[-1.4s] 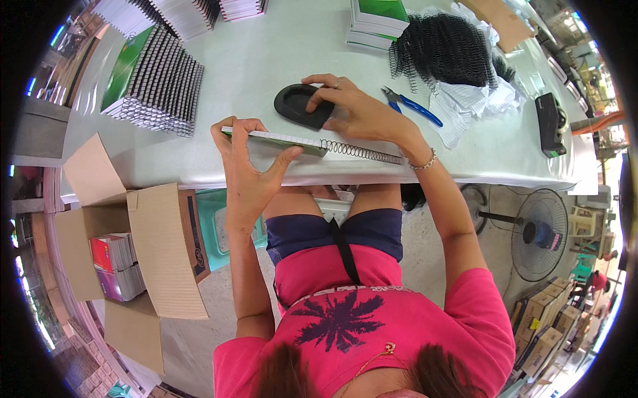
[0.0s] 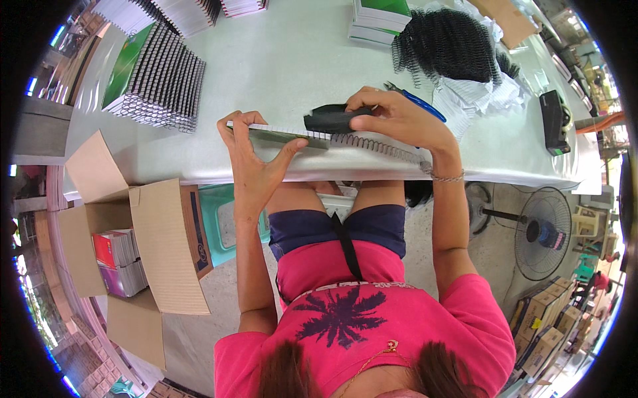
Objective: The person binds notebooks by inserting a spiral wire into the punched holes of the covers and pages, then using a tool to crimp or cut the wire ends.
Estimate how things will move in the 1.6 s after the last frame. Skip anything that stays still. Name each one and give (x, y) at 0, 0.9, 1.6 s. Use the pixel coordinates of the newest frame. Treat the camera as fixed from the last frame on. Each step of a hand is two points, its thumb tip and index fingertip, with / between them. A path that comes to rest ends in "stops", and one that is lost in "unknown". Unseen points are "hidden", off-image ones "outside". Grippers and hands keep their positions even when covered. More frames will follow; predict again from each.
green-covered notebook: (278, 136) (291, 140) (290, 134)
black spiral wire: (367, 144) (361, 149) (353, 146)
black rubber heel-shaped tool: (336, 118) (339, 118) (320, 110)
left hand: (306, 142)/(261, 118) (300, 142)/(263, 120) (302, 142)/(255, 104)
right hand: (358, 125)/(347, 118) (351, 133)/(360, 127) (336, 125)/(344, 118)

